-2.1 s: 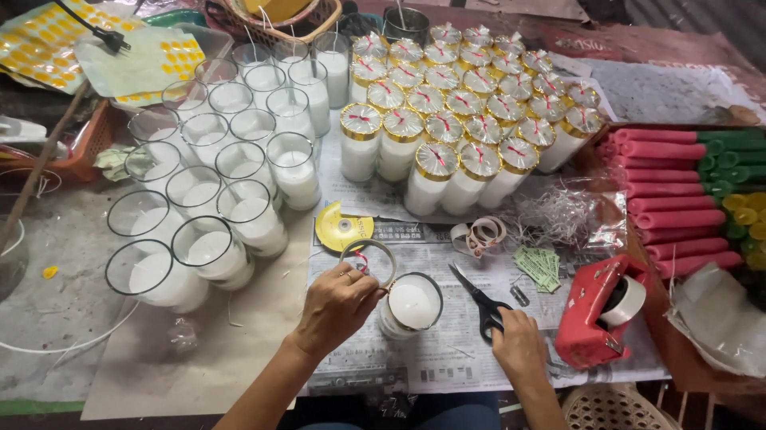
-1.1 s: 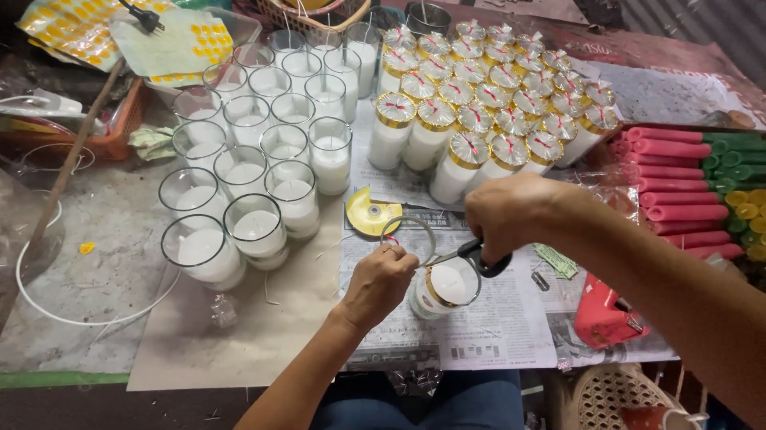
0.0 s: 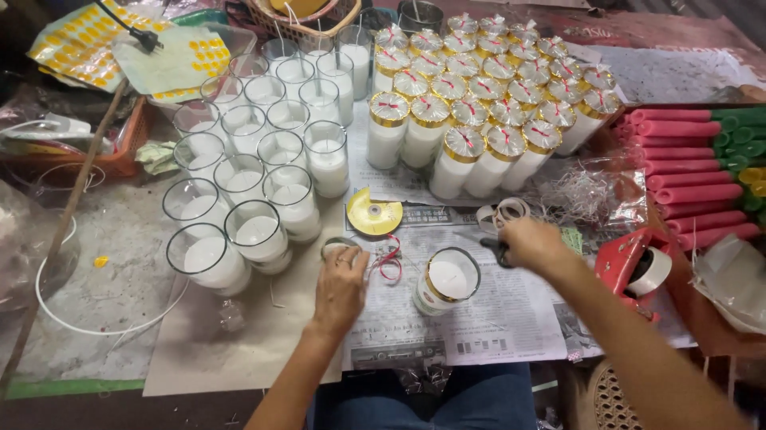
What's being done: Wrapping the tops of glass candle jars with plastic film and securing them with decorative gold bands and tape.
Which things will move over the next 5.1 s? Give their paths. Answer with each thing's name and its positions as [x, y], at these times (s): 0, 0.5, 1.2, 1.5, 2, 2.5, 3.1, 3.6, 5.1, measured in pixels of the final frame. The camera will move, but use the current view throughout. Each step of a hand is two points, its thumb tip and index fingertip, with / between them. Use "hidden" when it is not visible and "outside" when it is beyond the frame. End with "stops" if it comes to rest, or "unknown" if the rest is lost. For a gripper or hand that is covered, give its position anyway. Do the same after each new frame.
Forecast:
black-handled scissors: [494, 247] [488, 268] stops
glass candle jar with gold band: [446, 282] [443, 282] [449, 267] [449, 267] [449, 267] [449, 267] [449, 267] [449, 267] [453, 259]
left hand: [364, 278]/[367, 257] [458, 312]/[423, 248] [440, 303]/[392, 250] [408, 302]/[367, 256] [409, 315]/[406, 294] [472, 316]/[468, 317] [442, 299]/[440, 297] [431, 282]/[431, 282] [451, 279]/[454, 278]
right hand: [508, 258]/[505, 252] [575, 310]/[579, 295] [650, 292]/[645, 286] [635, 335]/[634, 335] [571, 330]/[560, 328] [502, 300]/[489, 304] [475, 303]/[473, 304] [470, 294]/[468, 295] [456, 281]/[452, 277]

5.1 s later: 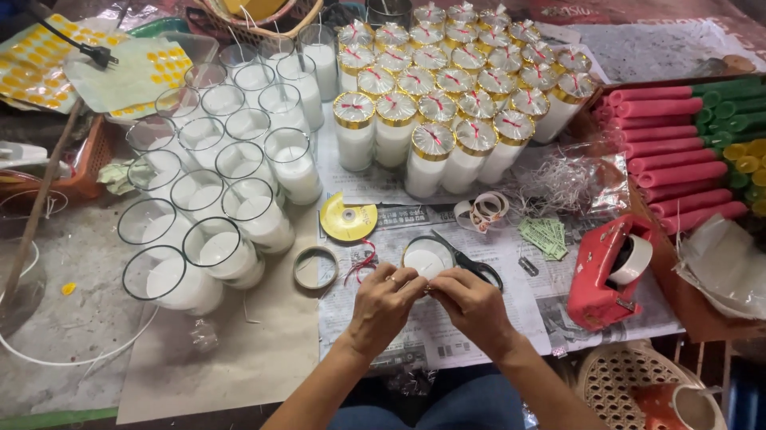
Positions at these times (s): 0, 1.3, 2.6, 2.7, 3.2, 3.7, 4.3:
left hand: [424, 284]/[427, 284] [406, 288]/[397, 269] [423, 318]/[408, 299] [422, 310]/[415, 311] [423, 316]/[420, 316] [409, 297]/[403, 298] [409, 285]/[403, 282]
right hand: [429, 286]/[425, 284] [650, 284]/[652, 287] [447, 299]/[443, 315] [447, 300]/[442, 313] [472, 335]/[441, 300] [451, 299]/[452, 298] [450, 288]/[459, 276]

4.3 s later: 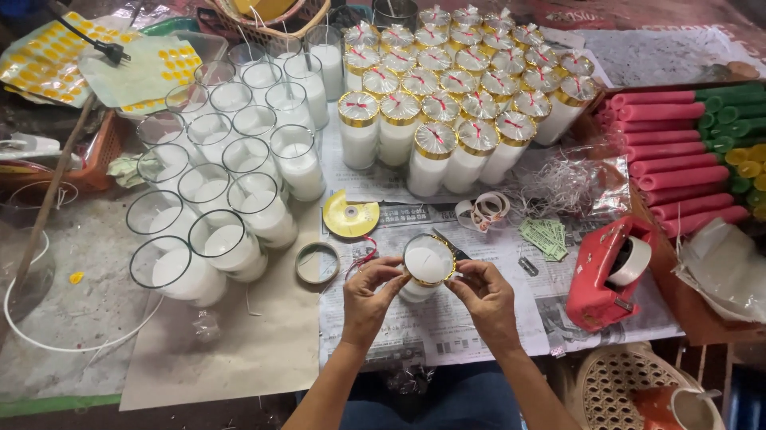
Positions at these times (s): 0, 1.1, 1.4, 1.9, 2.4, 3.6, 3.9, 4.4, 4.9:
left hand: [409, 277]/[403, 275] [430, 289]/[422, 284] [445, 287]/[436, 272] [414, 288]/[405, 271] [389, 284]/[387, 269] [431, 329]/[419, 301] [428, 319]/[421, 318] [414, 308]/[411, 303] [406, 289]/[401, 287]
right hand: [449, 282]/[459, 271] [485, 275]/[488, 259] [641, 287]/[644, 291] [634, 285]/[633, 282] [598, 323]/[598, 321] [444, 309]/[442, 327] [480, 290]/[463, 292] [448, 311]/[449, 311] [439, 296]/[442, 296]

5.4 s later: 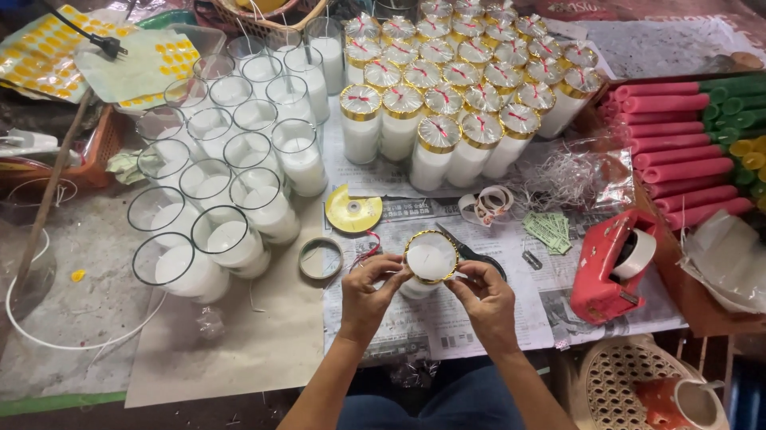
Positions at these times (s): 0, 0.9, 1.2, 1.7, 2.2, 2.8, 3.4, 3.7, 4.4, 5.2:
left hand: [411, 273]/[405, 268] [423, 275]/[422, 281] [427, 292]/[424, 287] [458, 291]/[442, 266] [387, 279]/[385, 262] [451, 293]/[404, 238] [433, 318]/[428, 313] [430, 317]/[427, 315] [415, 289]/[411, 287] [408, 271]/[404, 268]
right hand: [451, 282]/[459, 272] [436, 282]/[442, 283] [473, 281]/[469, 259] [628, 284]/[626, 291] [610, 320]/[609, 321] [553, 325]/[543, 319] [456, 310]/[447, 326] [496, 314]/[458, 297] [448, 292]/[450, 292] [460, 280]/[462, 274]

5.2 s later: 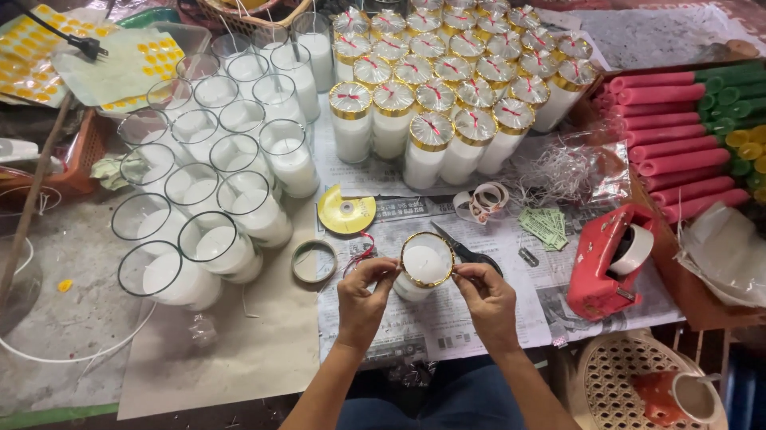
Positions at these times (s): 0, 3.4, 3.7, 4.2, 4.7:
clear plastic wrapping bag: hidden [650, 235] [559, 256] [406, 339] [410, 337]
left hand: [402, 273]/[397, 270] [386, 330]/[391, 314] [520, 372]/[486, 308] [436, 361]/[419, 376] [416, 356]/[399, 333]
right hand: [455, 281]/[457, 275] [723, 190]/[720, 212] [626, 219]/[615, 251] [439, 381]/[444, 346] [437, 353]/[448, 362]

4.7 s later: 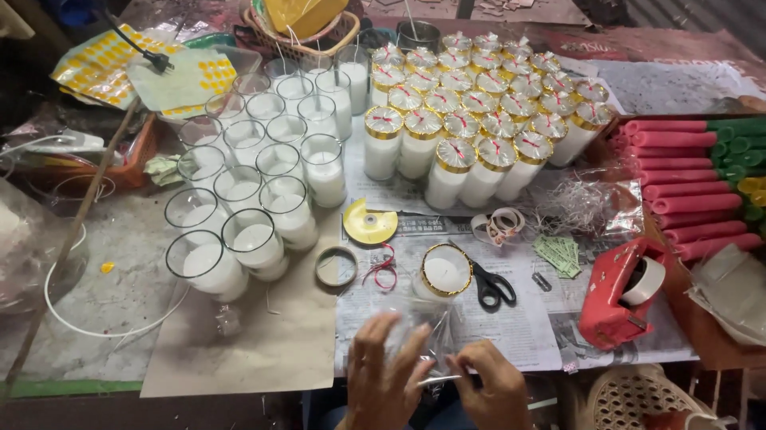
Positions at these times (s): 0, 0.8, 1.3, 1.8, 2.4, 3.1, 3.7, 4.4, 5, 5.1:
glass candle jar with gold band: [442, 275] [442, 275] [442, 275] [442, 275] [488, 269] [455, 302] [440, 276] [444, 292] stops
clear plastic wrapping bag: [425, 340] [424, 342] [437, 347] [406, 328] [407, 318] [426, 304] [431, 292] [439, 269] [440, 279] [439, 278]
left hand: [430, 358]/[416, 334] [419, 339]/[387, 348] [405, 358]/[417, 341] [366, 336]/[387, 314] [396, 335]/[400, 306] [429, 325]/[431, 277] [412, 296]/[411, 284] [411, 235]/[404, 220] [412, 269]/[431, 270] [416, 282]/[420, 277]
right hand: [450, 359]/[460, 368] [435, 375]/[427, 373] [451, 344]/[459, 337] [457, 324]/[464, 286] [493, 280]/[533, 234] [447, 322]/[483, 273] [463, 282]/[464, 273] [477, 266]/[470, 263] [488, 283]/[462, 268] [491, 265]/[483, 263]

